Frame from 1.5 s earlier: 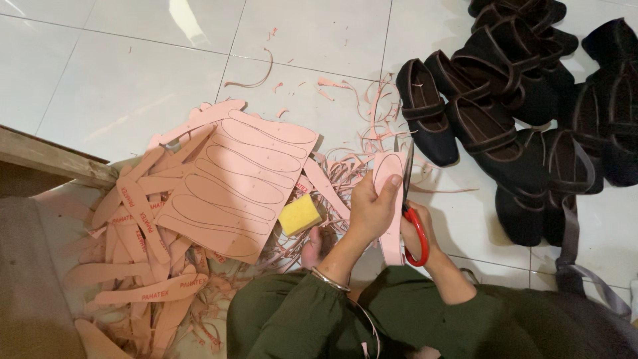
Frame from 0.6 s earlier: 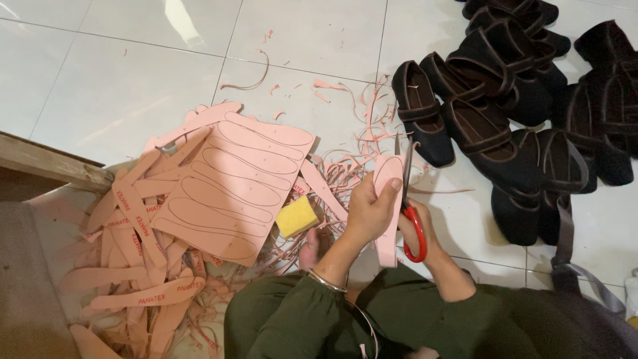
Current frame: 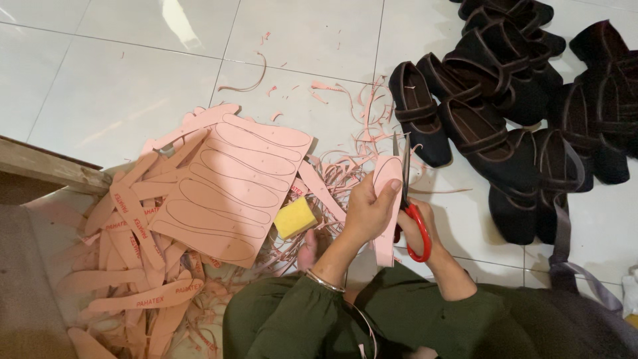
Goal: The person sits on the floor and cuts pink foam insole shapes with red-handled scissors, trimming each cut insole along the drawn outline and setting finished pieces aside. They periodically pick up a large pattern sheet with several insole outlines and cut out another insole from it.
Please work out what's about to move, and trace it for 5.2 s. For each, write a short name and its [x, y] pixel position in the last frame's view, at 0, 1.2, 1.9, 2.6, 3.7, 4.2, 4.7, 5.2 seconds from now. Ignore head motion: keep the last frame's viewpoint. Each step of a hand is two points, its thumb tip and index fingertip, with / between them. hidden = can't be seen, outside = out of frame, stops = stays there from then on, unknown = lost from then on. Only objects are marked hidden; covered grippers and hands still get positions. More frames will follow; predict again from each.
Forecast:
red-handled scissors: [409, 205] [424, 196] [533, 304] outside outside outside outside outside
pink foam insole: [386, 209] [379, 213] [465, 303] outside outside outside outside outside
left hand: [397, 183]/[392, 180] [396, 186]/[394, 182] [443, 317]/[445, 304] [401, 315]/[383, 296] outside outside outside outside
right hand: [392, 208]/[391, 215] [414, 203]/[411, 214] [510, 309]/[529, 311] outside outside outside outside outside

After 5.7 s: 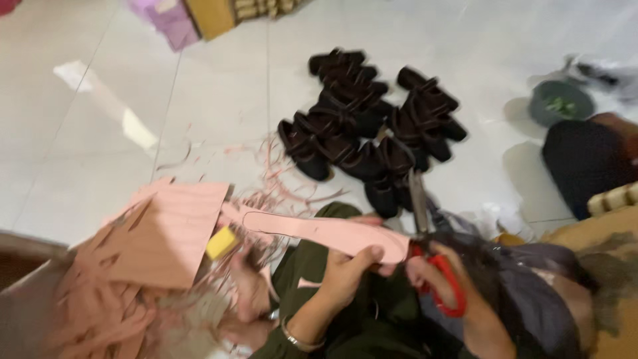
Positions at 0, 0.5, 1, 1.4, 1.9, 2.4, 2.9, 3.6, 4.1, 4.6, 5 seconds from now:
red-handled scissors: [426, 249] [415, 268] [416, 273] [417, 266] [421, 262] [426, 263] [433, 259] [425, 254] [423, 255] [424, 265] [425, 267]
pink foam insole: [324, 232] [305, 267] [313, 284] [327, 283] [342, 294] [336, 285] [330, 253] [335, 237] [332, 217] [340, 206] [337, 211]
left hand: [377, 248]/[375, 223] [373, 254]/[355, 227] [384, 256]/[360, 234] [393, 248]/[366, 230] [399, 249]/[375, 235] [396, 245]/[373, 232] [396, 239]/[381, 220] [396, 236]/[387, 216] [393, 232]/[387, 215] [401, 238]/[404, 237] [403, 239]/[406, 243]
right hand: [413, 261]/[406, 258] [408, 289]/[400, 267] [417, 301]/[413, 273] [411, 286]/[397, 267] [409, 273]/[400, 264] [417, 274]/[412, 277] [427, 272]/[420, 275] [417, 266]/[407, 261] [414, 269]/[407, 273] [410, 274]/[407, 267] [413, 274]/[409, 274]

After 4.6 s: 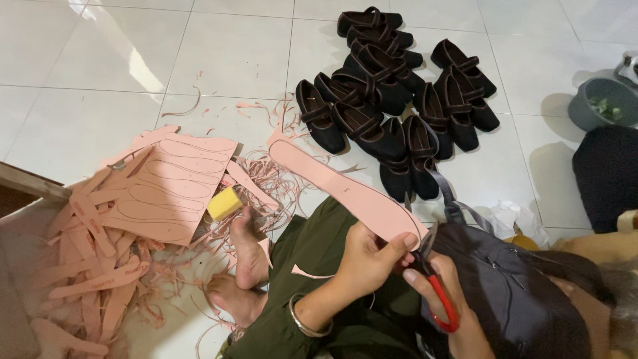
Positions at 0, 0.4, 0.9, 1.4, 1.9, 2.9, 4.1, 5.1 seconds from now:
pink foam insole: [346, 191] [343, 197] [344, 188] [357, 186] [369, 184] [379, 190] [386, 200] [382, 209]
left hand: [408, 236]/[411, 235] [410, 239]/[413, 243] [407, 241]/[408, 240] [410, 247]/[406, 244] [401, 233]/[402, 226] [399, 227]/[397, 219] [407, 237]/[407, 228] [382, 216]/[390, 224]
right hand: [408, 273]/[406, 264] [411, 273]/[407, 271] [409, 277]/[403, 276] [410, 277]/[404, 278] [408, 277]/[400, 271] [405, 276]/[396, 269] [410, 280]/[405, 277] [405, 276]/[403, 281]

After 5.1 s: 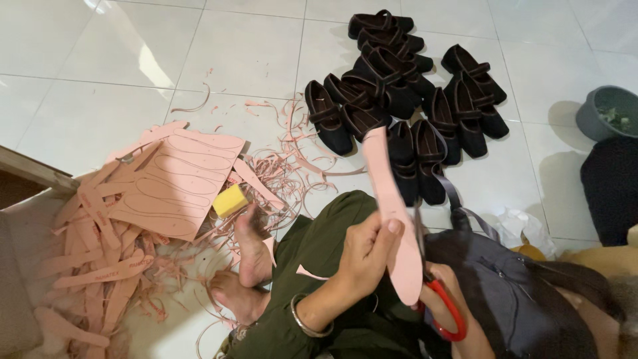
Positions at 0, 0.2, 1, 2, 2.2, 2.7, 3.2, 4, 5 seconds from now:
red-handled scissors: [427, 275] [424, 276] [425, 281] [413, 285] [422, 290] [432, 278] [435, 279] [432, 281] [422, 248]
pink foam insole: [393, 214] [395, 223] [398, 238] [383, 239] [392, 247] [407, 246] [411, 253] [412, 270] [421, 285]
left hand: [393, 222]/[400, 230] [396, 221]/[398, 233] [399, 228]/[403, 234] [381, 228]/[388, 233] [391, 231]/[394, 240] [403, 228]/[405, 235] [407, 235]/[410, 242] [406, 234]/[409, 240] [410, 238]/[410, 252]
right hand: [411, 283]/[408, 287] [405, 283]/[398, 271] [406, 285]/[399, 274] [396, 289]/[390, 282] [398, 280]/[394, 278] [414, 277]/[409, 285] [416, 280]/[412, 287] [410, 276]/[404, 280] [410, 268]/[405, 281]

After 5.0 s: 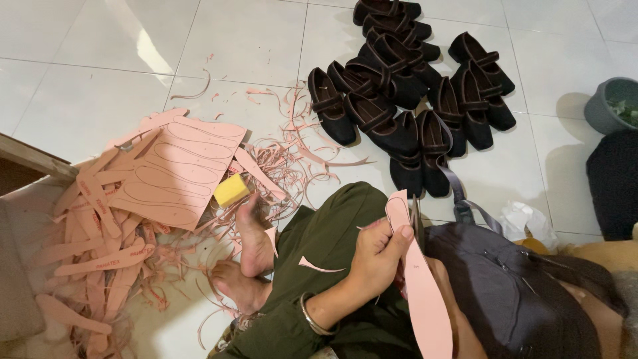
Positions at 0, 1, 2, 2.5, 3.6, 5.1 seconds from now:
red-handled scissors: [421, 239] [426, 252] [424, 252] [435, 239] [431, 249] [443, 249]
pink foam insole: [419, 277] [419, 288] [416, 290] [400, 250] [394, 278] [372, 268]
left hand: [408, 230]/[408, 243] [410, 231]/[408, 241] [411, 233]/[404, 243] [392, 204]/[394, 212] [425, 225]/[421, 235] [421, 226]/[417, 228]
right hand: [408, 259]/[402, 273] [406, 259]/[403, 267] [405, 260]/[407, 271] [420, 252]/[413, 241] [417, 265]/[413, 252] [435, 263]/[431, 266]

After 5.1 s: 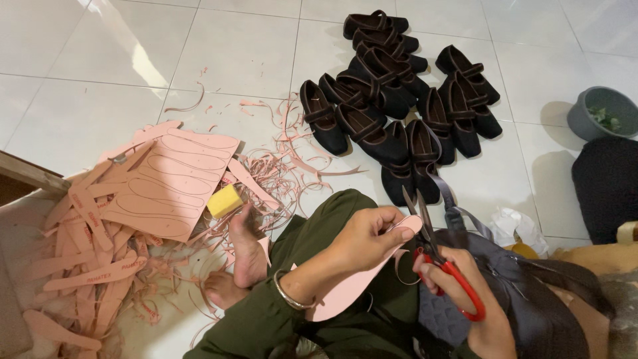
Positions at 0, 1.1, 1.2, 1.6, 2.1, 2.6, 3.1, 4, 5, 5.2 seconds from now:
red-handled scissors: [434, 254] [449, 239] [470, 230] [471, 244] [469, 244] [469, 244] [468, 243] [472, 247] [481, 245] [479, 244]
pink foam insole: [364, 274] [350, 239] [319, 249] [318, 248] [320, 247] [322, 246] [323, 247] [322, 236] hidden hidden
left hand: [411, 232]/[407, 234] [383, 228]/[372, 226] [381, 236]/[373, 223] [371, 248]/[374, 220] [372, 249]/[377, 222] [372, 247]/[377, 222] [371, 248]/[376, 229] [350, 229]/[366, 215] [274, 213]/[270, 206] [270, 202]/[267, 198]
right hand: [426, 269]/[422, 271] [434, 242]/[441, 246] [451, 236]/[470, 235] [460, 253]/[484, 248] [460, 255]/[482, 248] [459, 253]/[483, 247] [459, 256]/[481, 248] [463, 255]/[487, 250] [469, 247]/[495, 249] [469, 247]/[499, 249]

